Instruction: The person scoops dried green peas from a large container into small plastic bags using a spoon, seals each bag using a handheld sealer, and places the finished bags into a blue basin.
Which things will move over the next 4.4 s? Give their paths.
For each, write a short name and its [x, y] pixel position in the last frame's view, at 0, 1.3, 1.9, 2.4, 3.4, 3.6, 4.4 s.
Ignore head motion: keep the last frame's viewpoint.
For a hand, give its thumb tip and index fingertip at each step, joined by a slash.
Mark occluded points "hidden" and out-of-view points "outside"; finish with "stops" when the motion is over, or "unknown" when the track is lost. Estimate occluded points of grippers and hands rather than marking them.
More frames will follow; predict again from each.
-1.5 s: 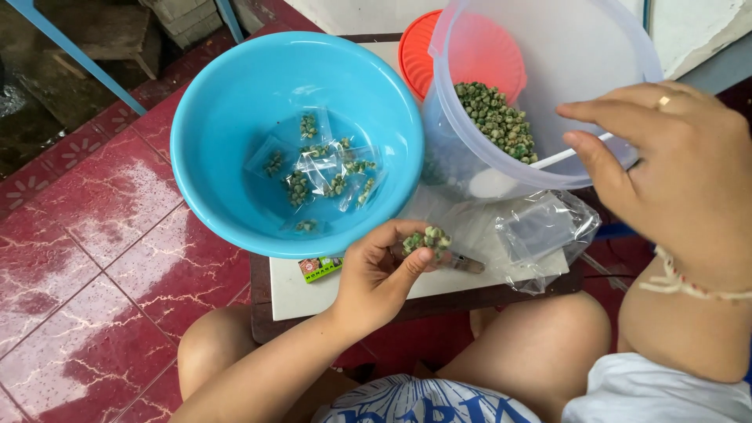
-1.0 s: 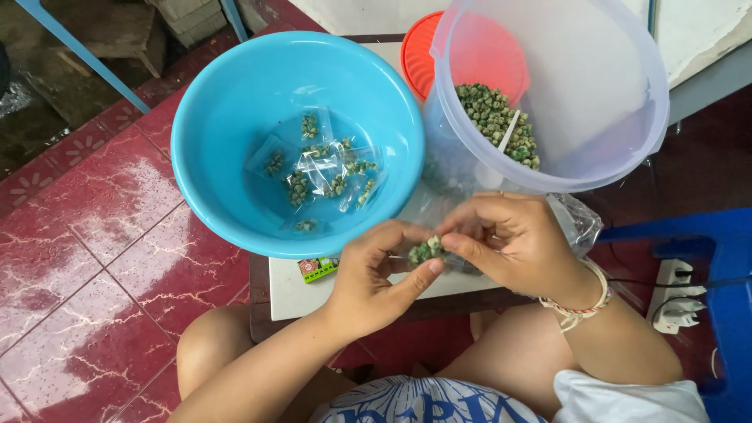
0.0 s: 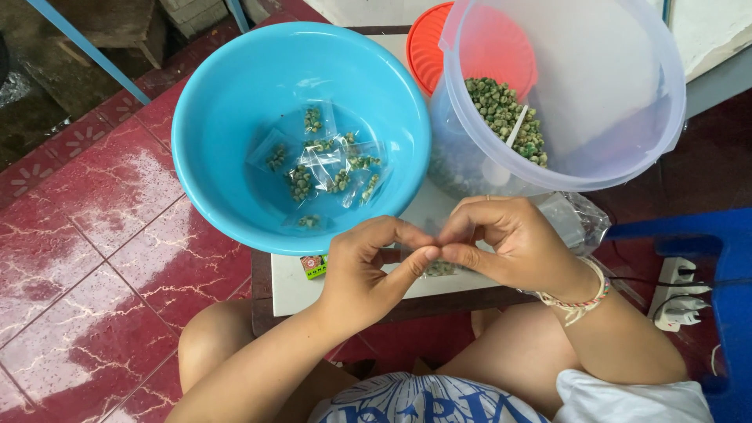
left hand: [437, 249]/[431, 240] [414, 229]/[431, 214] [422, 240]/[426, 231] [416, 239]/[422, 223] [425, 247]/[430, 236] [423, 244]/[427, 230] [421, 239]/[427, 229]
right hand: [437, 246]/[438, 245] [454, 220]/[451, 216] [455, 234]/[446, 233] [447, 232]/[449, 219] [453, 236]/[454, 232] [454, 233]/[452, 234] [444, 236]/[442, 220]

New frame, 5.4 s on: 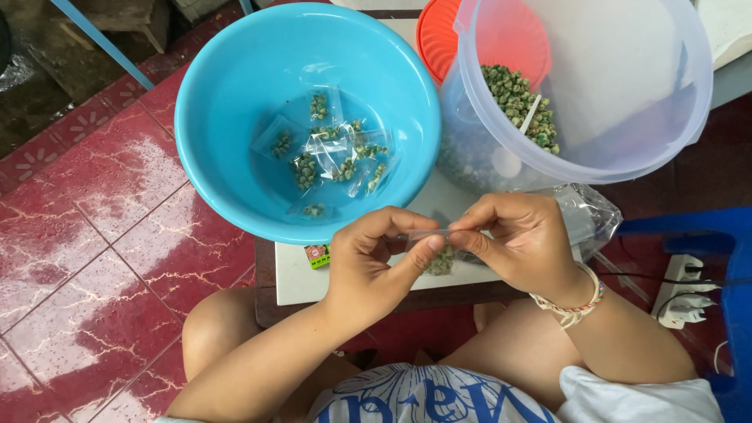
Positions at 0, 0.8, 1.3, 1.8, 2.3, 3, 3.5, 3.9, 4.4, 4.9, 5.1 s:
left hand: [442, 237]/[439, 225] [441, 244]/[432, 216] [433, 225]/[442, 233] [447, 247]/[437, 225] [437, 237]/[436, 231] [421, 226]/[435, 222] [429, 233]/[432, 219] [426, 232]/[430, 213] [429, 238]/[435, 220] [421, 251]/[432, 254] [410, 257]/[429, 261]
right hand: [449, 236]/[454, 231] [452, 233]/[449, 220] [453, 219]/[450, 235] [454, 215]/[446, 225] [450, 234]/[447, 214] [465, 228]/[466, 226] [473, 238]/[465, 237] [455, 234]/[452, 219] [449, 230]/[449, 224] [437, 250]/[436, 263] [444, 249]/[439, 258]

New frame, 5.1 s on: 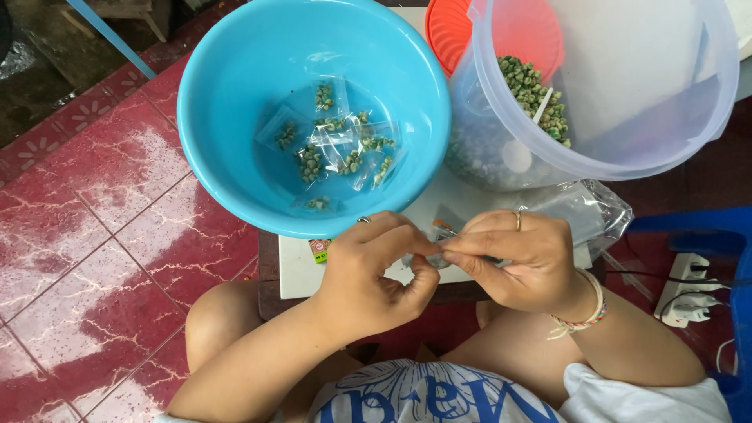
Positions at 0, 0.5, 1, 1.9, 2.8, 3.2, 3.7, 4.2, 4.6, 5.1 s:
small clear bag of green peas: [439, 253] [446, 255] [441, 251] [455, 257] [442, 249] [447, 254] [442, 250] [442, 249] [432, 250] [438, 252]
left hand: [416, 252]/[437, 257] [438, 245]/[452, 242] [431, 233]/[440, 228] [428, 231]/[441, 226] [437, 232]/[437, 208] [451, 238]/[443, 212] [434, 224]/[434, 215] [432, 222]/[431, 213] [462, 246]/[446, 215] [439, 215]/[452, 215]
right hand: [451, 245]/[447, 254] [455, 241]/[457, 243] [468, 233]/[450, 218] [474, 231]/[471, 228] [461, 237]/[460, 222] [465, 242]/[464, 230] [472, 236]/[466, 225] [465, 239]/[466, 220] stops

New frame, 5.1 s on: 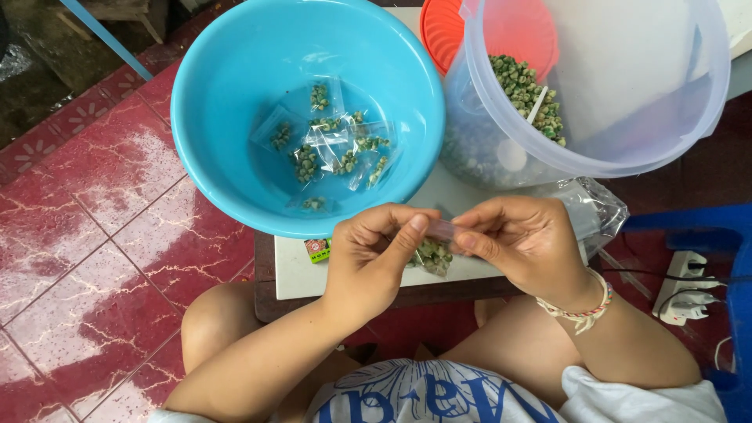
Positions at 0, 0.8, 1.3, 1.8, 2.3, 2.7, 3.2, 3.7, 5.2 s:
small clear bag of green peas: [432, 250] [410, 242] [411, 242] [411, 250] [422, 260] [424, 265] [424, 266] [421, 259] [426, 237]
orange and metal stapler: [480, 249] [480, 249] [484, 230] [488, 213] [469, 251] [465, 258] [462, 260] [468, 249] [528, 211]
left hand: [432, 213]/[446, 213] [444, 231]/[438, 225] [442, 235]/[437, 216] [448, 249]/[429, 211] [451, 263]/[436, 223] [452, 268]/[436, 230] [447, 268]/[445, 233] [444, 262]/[449, 235] [455, 263]/[443, 219]
right hand: [457, 240]/[457, 224] [457, 256]/[457, 223] [448, 263]/[460, 245] [504, 241]/[471, 206] [485, 224]/[474, 234] [484, 227]/[487, 242] [480, 225]/[482, 241] [487, 218]/[484, 238] [463, 226]/[475, 227]

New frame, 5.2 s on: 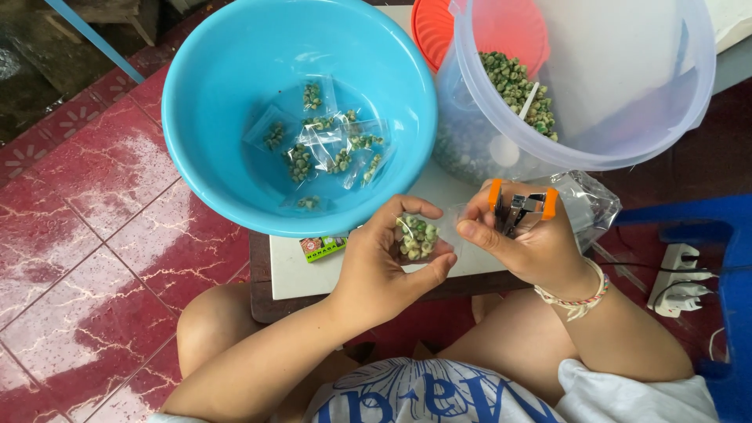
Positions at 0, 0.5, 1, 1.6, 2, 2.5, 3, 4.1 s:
small clear bag of green peas: [421, 235] [413, 228] [423, 239] [422, 248] [423, 255] [423, 213] [428, 220] [446, 233]
orange and metal stapler: [522, 207] [471, 238] [464, 249] [460, 252] [459, 255] [476, 224] hidden [437, 210]
left hand: [450, 260]/[437, 217] [436, 242]/[422, 206] [445, 247]/[439, 210] [461, 268]/[444, 246] [461, 269]/[444, 250] [423, 225]/[434, 215] [424, 221]/[437, 219] [453, 249]/[436, 220]
right hand: [458, 223]/[469, 223] [486, 199]/[463, 223] [480, 212]/[483, 241] [475, 228]/[479, 242] [475, 228]/[479, 245] [481, 198]/[496, 222] [429, 245]/[456, 225] [448, 229]/[447, 218]

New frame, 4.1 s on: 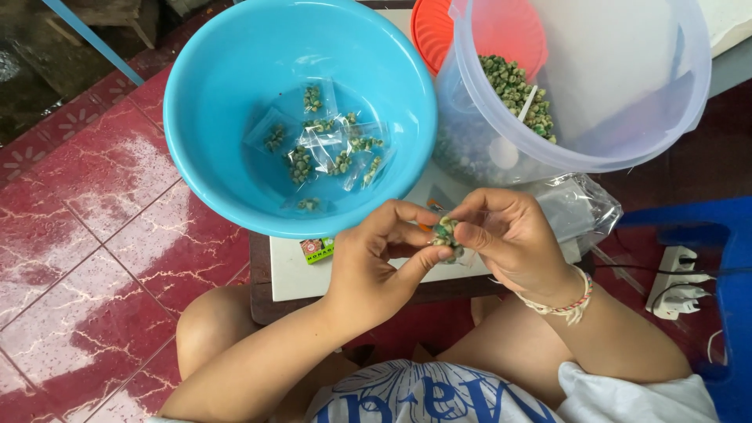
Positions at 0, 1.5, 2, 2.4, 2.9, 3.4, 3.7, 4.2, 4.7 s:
small clear bag of green peas: [445, 235] [313, 156] stops
orange and metal stapler: [437, 211] [444, 224] [447, 224] [454, 226] stops
clear pack of empty plastic bags: [569, 214] [569, 214] [569, 214] [569, 214] [564, 220] [532, 240] [522, 241] stops
left hand: [453, 249]/[436, 221] [364, 221]/[381, 204] [382, 266]/[398, 267] [375, 262]/[396, 264] [394, 265]/[410, 270] [487, 275]/[486, 272] [469, 263]/[473, 253] [472, 268]/[490, 250] [472, 265]/[469, 270]
right hand: [448, 230]/[447, 219] [427, 229]/[423, 207] [459, 246]/[448, 219] [662, 171]/[664, 156] [523, 257]/[530, 227] [520, 232]/[513, 216] [525, 225]/[516, 210] [548, 218]/[545, 199] [547, 217]/[541, 199]

